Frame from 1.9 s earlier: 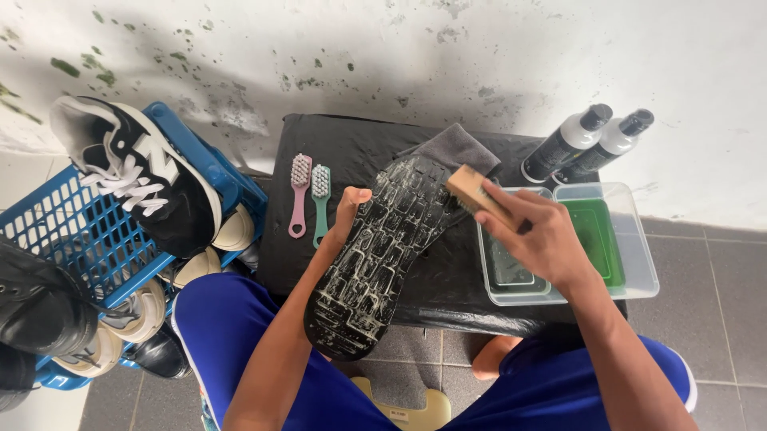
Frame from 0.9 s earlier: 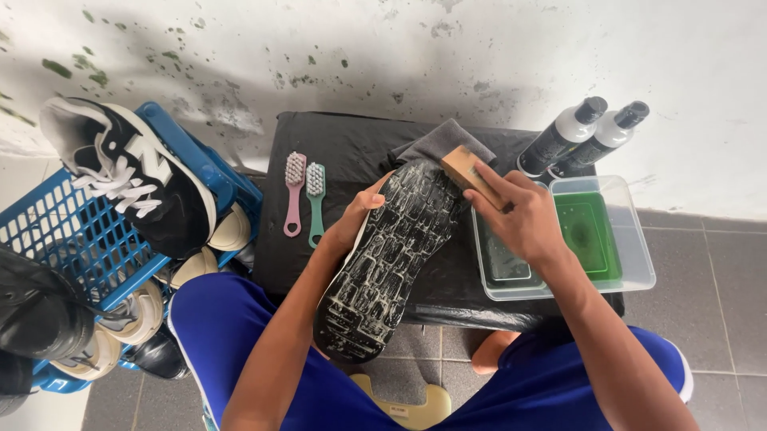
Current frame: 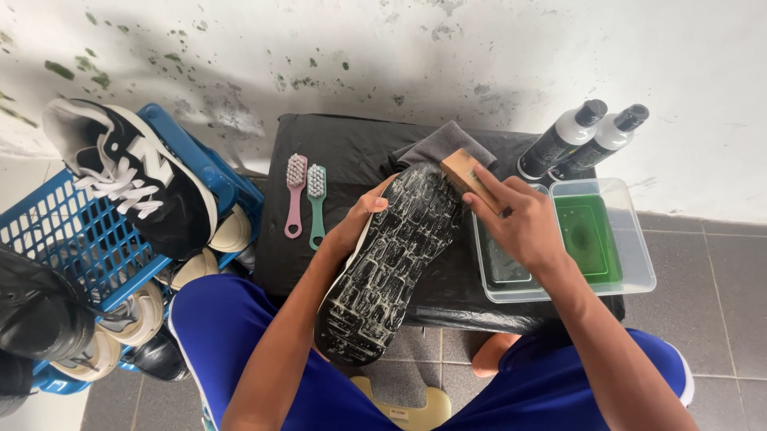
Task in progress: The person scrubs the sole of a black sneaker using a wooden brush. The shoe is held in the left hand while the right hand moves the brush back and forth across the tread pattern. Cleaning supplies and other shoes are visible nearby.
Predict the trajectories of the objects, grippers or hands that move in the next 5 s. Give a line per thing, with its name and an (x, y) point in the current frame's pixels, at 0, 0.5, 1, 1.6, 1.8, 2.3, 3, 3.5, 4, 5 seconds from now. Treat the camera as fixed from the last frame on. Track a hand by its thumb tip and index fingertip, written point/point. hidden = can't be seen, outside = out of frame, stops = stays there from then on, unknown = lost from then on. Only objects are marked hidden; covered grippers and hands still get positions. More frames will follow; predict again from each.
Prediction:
wooden scrub brush: (476, 182) (475, 189) (471, 196) (476, 194) (477, 196) (478, 193) (481, 190) (475, 205) (460, 215) (462, 200)
left hand: (381, 198)/(409, 171) (381, 200)/(409, 172) (377, 196)/(403, 170) (385, 195)/(408, 169) (391, 197)/(410, 169) (369, 192)/(391, 177) (357, 184)/(369, 186) (351, 180)/(366, 185) (352, 185)/(367, 183) (369, 188)/(391, 175)
right hand: (466, 199)/(473, 170) (467, 205)/(473, 174) (464, 213)/(469, 180) (466, 211)/(472, 181) (469, 211)/(474, 181) (469, 215)/(473, 181) (472, 214)/(479, 179) (469, 224)/(471, 190) (459, 232)/(458, 197) (468, 217)/(456, 192)

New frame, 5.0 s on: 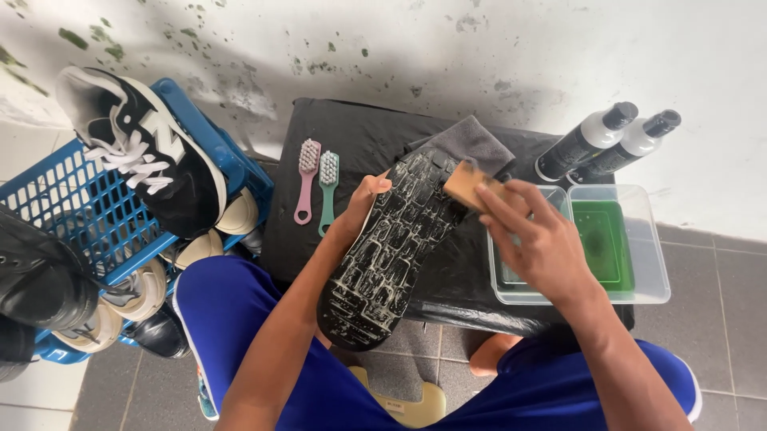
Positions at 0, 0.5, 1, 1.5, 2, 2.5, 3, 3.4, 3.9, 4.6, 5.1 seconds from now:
wooden scrub brush: (483, 196) (482, 199) (487, 191) (493, 205) (487, 203) (501, 199) (489, 208) (490, 203) (478, 218) (482, 217) (487, 232)
left hand: (384, 181)/(407, 169) (384, 182)/(409, 166) (383, 183)/(408, 168) (385, 186)/(407, 184) (364, 181)/(380, 175) (387, 184)/(414, 169) (360, 177)/(376, 172) (359, 169)/(370, 177) (364, 167)/(376, 177) (369, 175)/(386, 169) (360, 169)/(374, 168)
right hand: (488, 214)/(478, 188) (483, 217)/(473, 190) (487, 210)/(478, 184) (494, 220)/(485, 191) (487, 221)/(481, 191) (498, 218)/(490, 188) (489, 228)/(480, 199) (490, 226)/(479, 194) (481, 236)/(469, 205) (482, 240)/(472, 207) (486, 257)/(475, 220)

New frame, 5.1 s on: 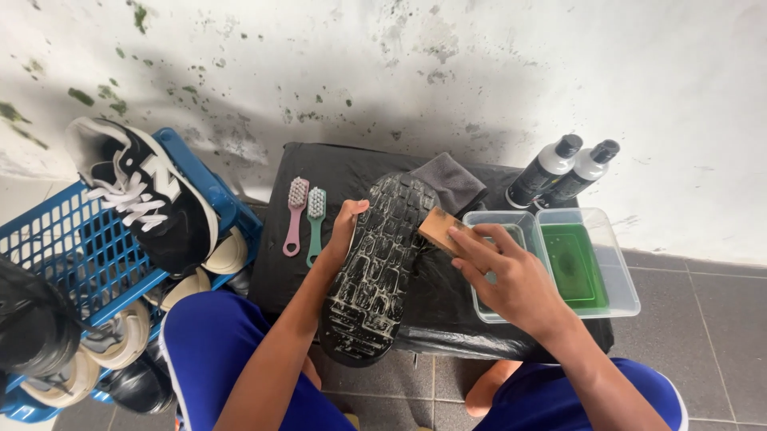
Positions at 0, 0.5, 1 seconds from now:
wooden scrub brush: (455, 239) (444, 251) (450, 249)
left hand: (347, 203)/(361, 201) (340, 208)/(343, 196) (352, 195)/(360, 189)
right hand: (456, 262)/(444, 229) (445, 273)/(435, 242) (452, 274)/(437, 240)

